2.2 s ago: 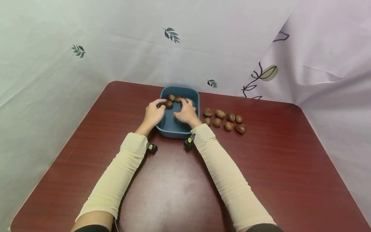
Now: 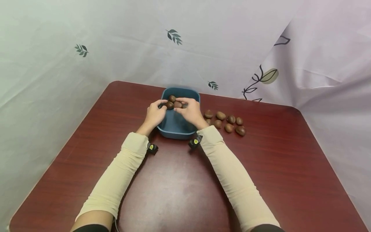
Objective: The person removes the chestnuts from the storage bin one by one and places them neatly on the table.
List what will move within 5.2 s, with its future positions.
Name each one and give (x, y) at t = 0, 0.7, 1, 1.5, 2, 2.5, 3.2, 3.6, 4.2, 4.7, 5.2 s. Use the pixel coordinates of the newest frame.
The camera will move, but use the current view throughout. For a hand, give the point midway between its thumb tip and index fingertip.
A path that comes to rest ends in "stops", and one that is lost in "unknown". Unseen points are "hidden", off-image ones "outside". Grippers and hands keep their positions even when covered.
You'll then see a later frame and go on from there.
brown chestnut: (178, 104) (203, 117) (212, 124) (215, 135) (215, 134) (215, 136) hidden hidden hidden hidden hidden
right hand: (172, 103) (197, 117) (206, 125) (212, 136) (213, 136) (210, 124) (180, 97) (180, 96) (176, 88) (174, 95) (174, 100)

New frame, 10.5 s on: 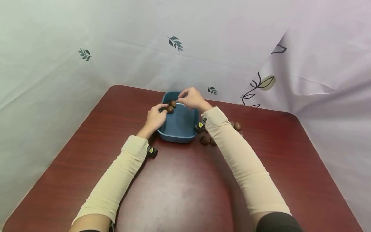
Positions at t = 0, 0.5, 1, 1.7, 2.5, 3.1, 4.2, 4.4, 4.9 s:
brown chestnut: (172, 103) (172, 103) (173, 104) (172, 105) (202, 106) (230, 128) (237, 146) (236, 146) hidden
right hand: (174, 99) (171, 99) (167, 99) (164, 106) (196, 105) (224, 130) (236, 143) (233, 136) (190, 106)

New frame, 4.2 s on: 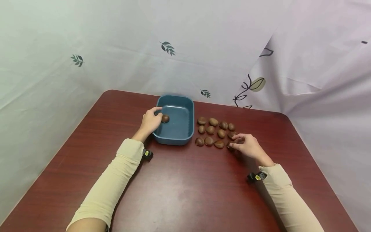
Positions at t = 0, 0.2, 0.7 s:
right hand: (230, 143) (227, 136) (184, 108)

